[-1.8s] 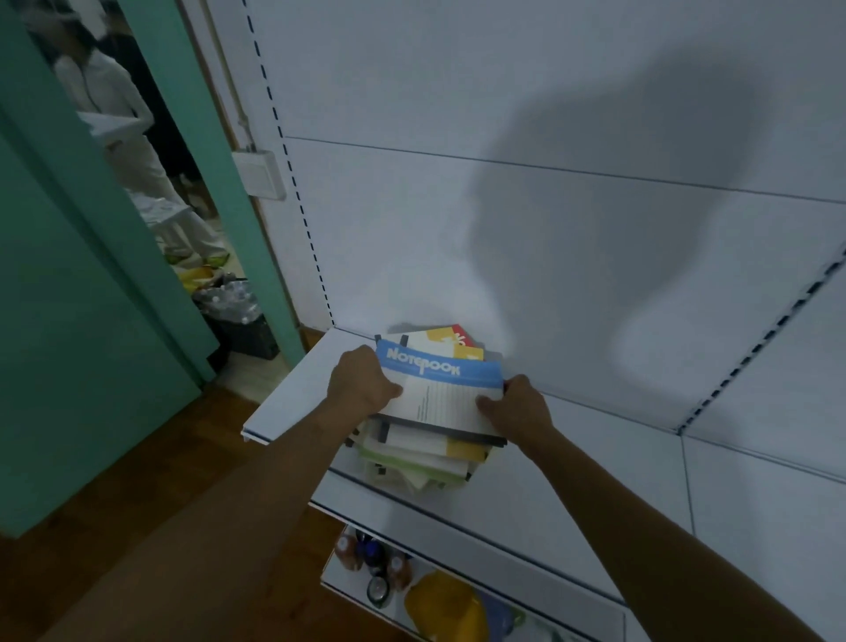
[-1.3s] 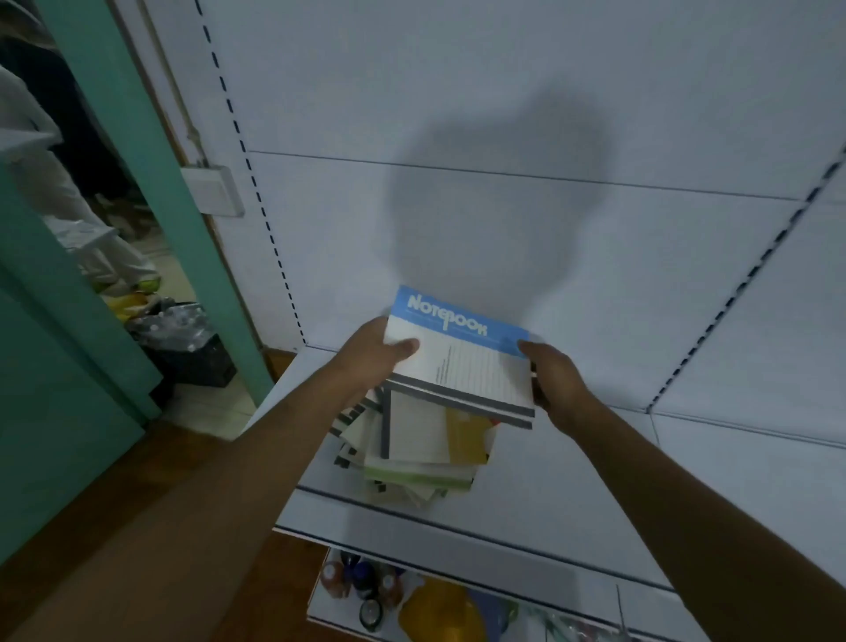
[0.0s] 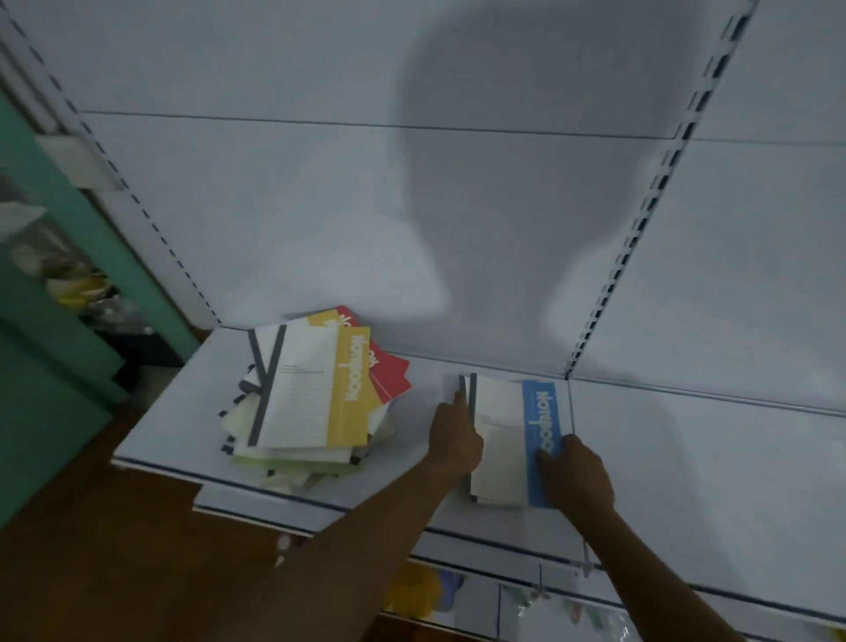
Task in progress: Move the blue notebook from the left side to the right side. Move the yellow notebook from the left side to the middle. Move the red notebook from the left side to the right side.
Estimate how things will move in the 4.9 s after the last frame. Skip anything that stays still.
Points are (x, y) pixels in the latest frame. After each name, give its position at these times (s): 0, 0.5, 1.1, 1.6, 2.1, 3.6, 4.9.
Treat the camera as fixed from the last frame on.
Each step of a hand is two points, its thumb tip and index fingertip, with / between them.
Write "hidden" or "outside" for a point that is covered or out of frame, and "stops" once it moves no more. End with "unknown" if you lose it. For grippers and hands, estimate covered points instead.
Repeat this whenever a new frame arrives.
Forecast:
yellow-banded notebook: (312, 387) (312, 387) (289, 386) (408, 368) (641, 461) stops
red-banded notebook: (370, 365) (370, 365) (370, 365) (370, 365) (370, 365) (344, 386) outside
left hand: (466, 430)/(463, 411) (341, 350)/(337, 345) (265, 378)/(237, 364) (371, 365)/(367, 331) (601, 458)/(587, 443) (280, 388)/(262, 386) outside
right hand: (539, 449)/(556, 455) (420, 383)/(440, 380) (301, 380)/(324, 372) (443, 359)/(451, 363) (671, 454)/(688, 455) (343, 389)/(345, 387) outside

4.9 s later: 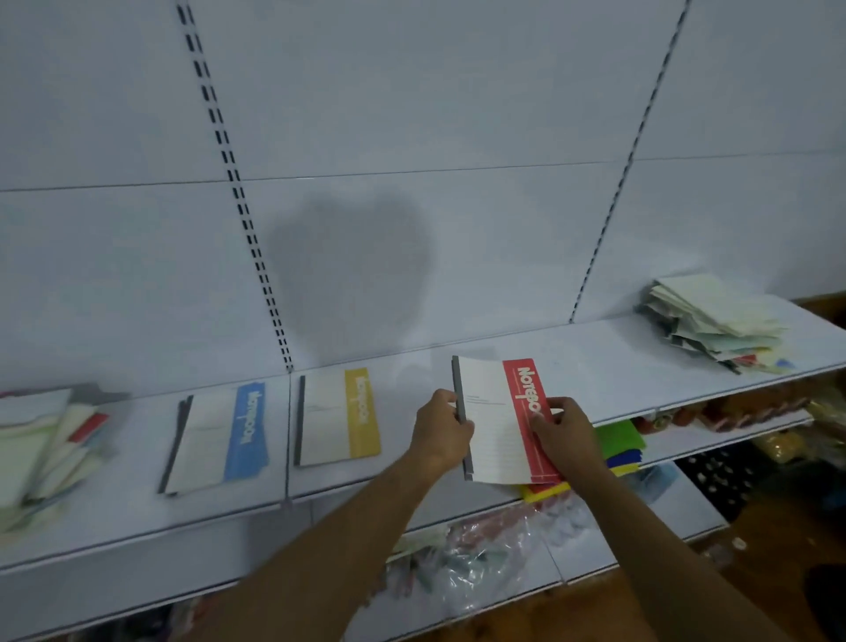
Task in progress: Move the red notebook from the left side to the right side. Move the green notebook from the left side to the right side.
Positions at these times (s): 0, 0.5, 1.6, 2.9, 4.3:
red-banded notebook: (505, 420) (436, 392) hidden (424, 400) (424, 400)
green illustrated notebook: (24, 447) (24, 447) (24, 447) outside (632, 561)
left hand: (467, 419)/(458, 397) (400, 395)/(397, 385) outside outside (581, 550)/(577, 508)
right hand: (534, 407)/(544, 402) (450, 375)/(462, 370) (16, 454)/(35, 454) outside/(41, 425) (689, 571)/(715, 580)

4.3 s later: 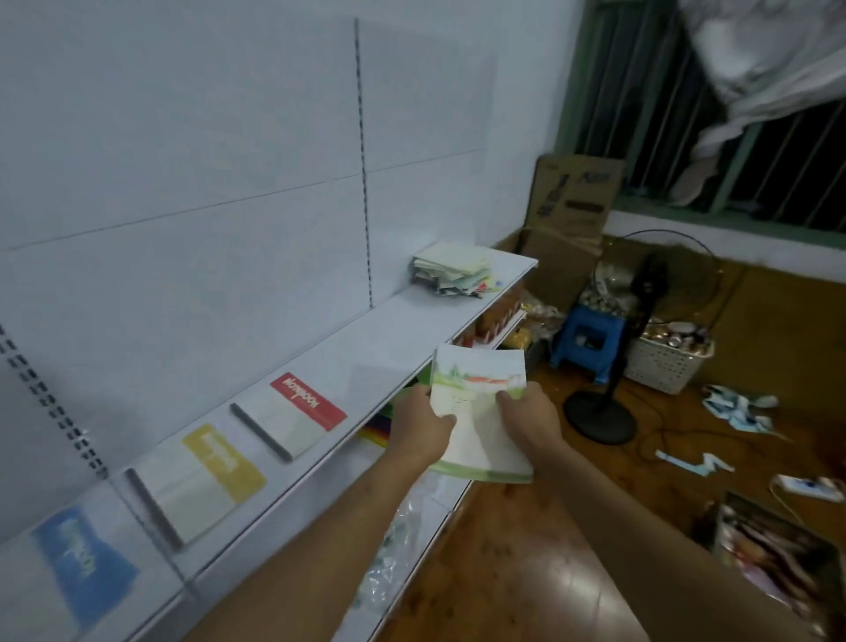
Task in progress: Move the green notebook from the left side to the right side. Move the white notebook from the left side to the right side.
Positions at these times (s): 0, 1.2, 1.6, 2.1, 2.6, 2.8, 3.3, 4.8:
green illustrated notebook: (478, 413) (357, 364) (360, 368) hidden hidden hidden hidden (358, 370)
left hand: (452, 414)/(438, 396) (349, 369)/(327, 364) (360, 367)/(335, 366) (221, 425)/(201, 441) unknown
right hand: (502, 390)/(514, 390) (363, 343)/(363, 337) (365, 352)/(369, 342) (212, 394)/(204, 395) outside unknown

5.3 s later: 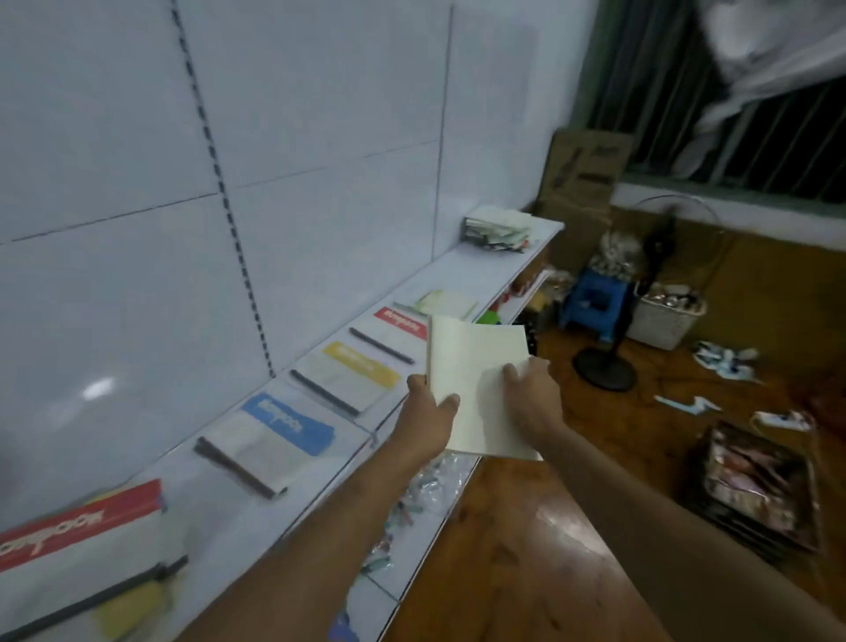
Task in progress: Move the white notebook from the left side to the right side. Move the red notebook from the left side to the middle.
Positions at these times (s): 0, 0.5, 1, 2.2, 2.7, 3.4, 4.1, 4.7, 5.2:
plain white notebook: (481, 387) (670, 327) (672, 270) (503, 246) (471, 270) hidden hidden hidden hidden
left hand: (452, 390)/(432, 382) (649, 315)/(632, 307) (651, 260)/(639, 252) (505, 248)/(488, 247) (472, 273)/(456, 276) (458, 267)/(448, 278) (576, 508)/(580, 519) outside (63, 589)/(30, 615)
right hand: (510, 364)/(524, 361) (703, 313)/(713, 309) (696, 257)/(712, 256) (513, 234)/(505, 228) (478, 258)/(470, 252) (432, 265)/(421, 268) (506, 506)/(487, 514) outside (7, 551)/(24, 539)

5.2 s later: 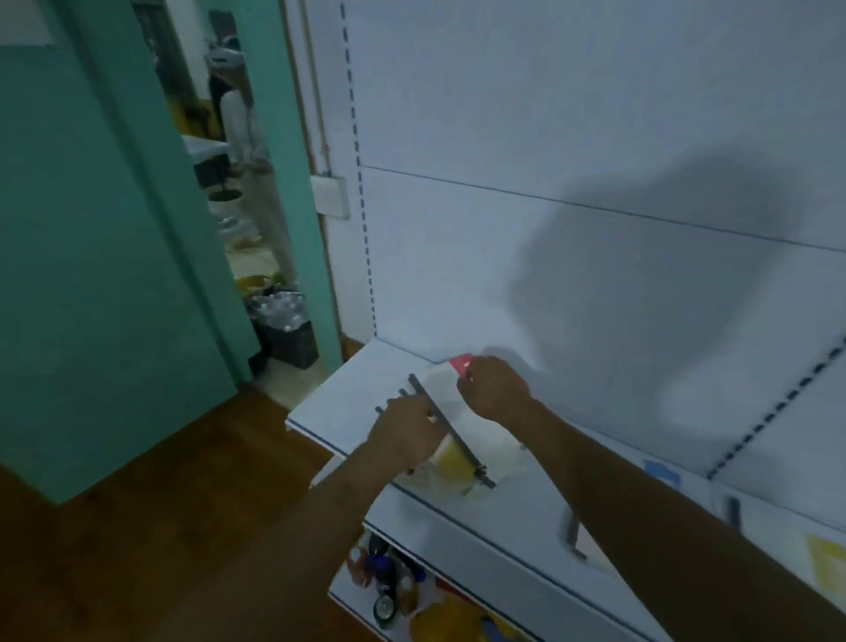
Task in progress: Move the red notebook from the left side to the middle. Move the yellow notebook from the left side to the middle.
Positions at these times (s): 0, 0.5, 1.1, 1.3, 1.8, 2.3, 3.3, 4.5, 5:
red-banded notebook: (469, 421) (466, 409) (550, 419) (699, 514) hidden hidden outside hidden hidden
left hand: (444, 417)/(433, 410) (466, 429)/(453, 413) (520, 434)/(522, 391) (629, 513)/(654, 449) unknown
right hand: (460, 375)/(471, 377) (497, 422)/(520, 425) (584, 431)/(591, 447) (747, 565)/(758, 583) unknown

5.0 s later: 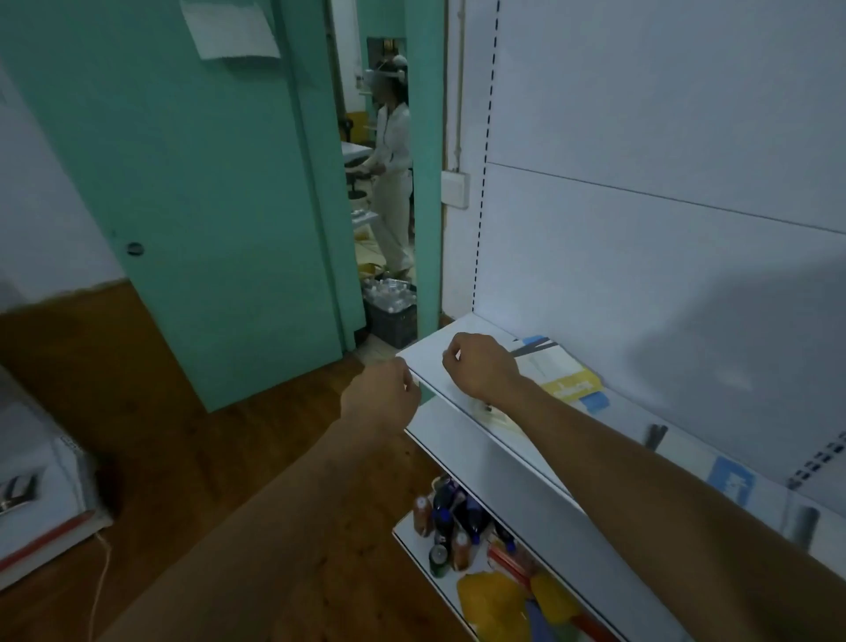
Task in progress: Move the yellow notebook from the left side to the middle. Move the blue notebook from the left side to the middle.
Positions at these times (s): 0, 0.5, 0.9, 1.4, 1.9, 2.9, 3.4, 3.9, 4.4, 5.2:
yellow-banded notebook: (555, 373) (555, 373) (530, 385) (548, 379) (728, 534) outside outside outside outside hidden
left hand: (411, 374)/(407, 376) (468, 334)/(464, 332) (515, 360)/(500, 353) (519, 353)/(519, 350) (666, 474)/(674, 465) outside outside (829, 598)/(799, 569) (746, 506)/(728, 502) (371, 422)/(368, 426)
right hand: (444, 347)/(451, 352) (492, 319)/(495, 327) (570, 372)/(574, 381) (554, 367)/(573, 385) (787, 564)/(774, 599) outside outside outside (791, 489)/(790, 508) (407, 360)/(416, 366)

